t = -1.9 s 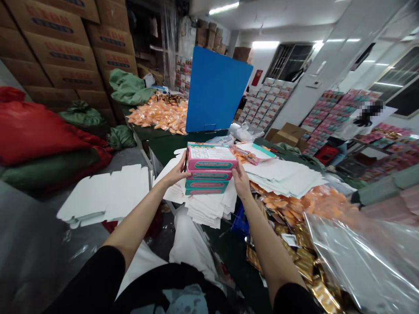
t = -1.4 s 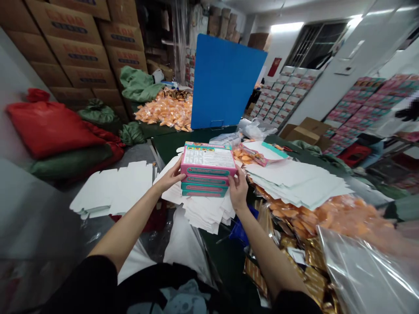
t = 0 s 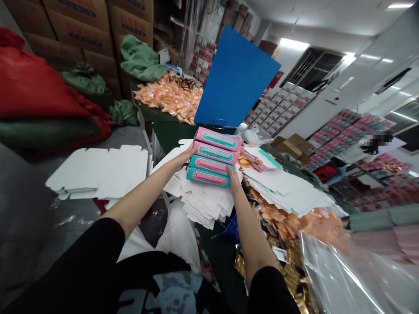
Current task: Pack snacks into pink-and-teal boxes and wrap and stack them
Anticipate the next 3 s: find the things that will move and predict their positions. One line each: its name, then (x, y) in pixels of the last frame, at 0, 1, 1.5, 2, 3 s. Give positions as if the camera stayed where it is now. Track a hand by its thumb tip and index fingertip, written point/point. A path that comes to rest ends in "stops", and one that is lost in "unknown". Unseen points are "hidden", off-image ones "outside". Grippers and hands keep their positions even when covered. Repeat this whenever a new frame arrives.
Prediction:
left hand: (197, 146)/(199, 141) (193, 143)/(198, 157) (182, 151)/(188, 156) (190, 156)/(195, 155) (195, 162)/(196, 154)
right hand: (228, 165)/(228, 158) (230, 157)/(221, 159) (240, 165)/(228, 166) (231, 174)/(230, 166) (228, 171)/(231, 162)

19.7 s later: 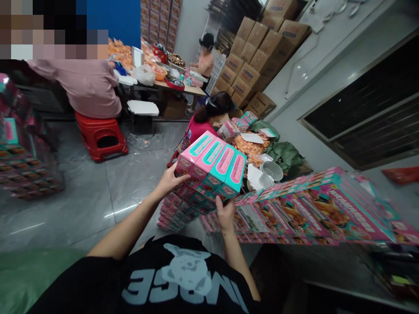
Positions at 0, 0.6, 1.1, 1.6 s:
wrapped bundle of four pink-and-teal boxes: (211, 166) (209, 164) (210, 166) (201, 162)

